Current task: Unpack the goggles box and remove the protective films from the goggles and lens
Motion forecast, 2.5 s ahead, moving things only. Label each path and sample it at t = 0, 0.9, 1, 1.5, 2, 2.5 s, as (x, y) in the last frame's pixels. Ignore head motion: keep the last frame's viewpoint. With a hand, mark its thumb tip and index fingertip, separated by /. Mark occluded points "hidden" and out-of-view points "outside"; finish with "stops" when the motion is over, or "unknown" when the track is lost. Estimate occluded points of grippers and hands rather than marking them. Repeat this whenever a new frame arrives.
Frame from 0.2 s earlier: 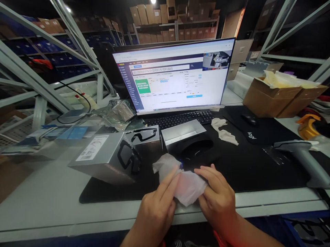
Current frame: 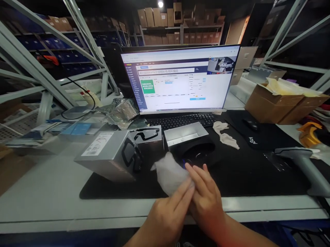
white cloth drawstring pouch with lens: (173, 176) (167, 188) (165, 188) (172, 197) stops
left hand: (178, 204)/(192, 184) (169, 216)/(169, 225) (171, 222)/(171, 233) (145, 226)/(138, 244) (156, 196)/(152, 211) (159, 198)/(158, 203)
right hand: (195, 188)/(185, 187) (185, 196)/(179, 194) (184, 195)/(179, 193) (195, 215)/(192, 211) (233, 171)/(229, 169) (219, 196)/(213, 194)

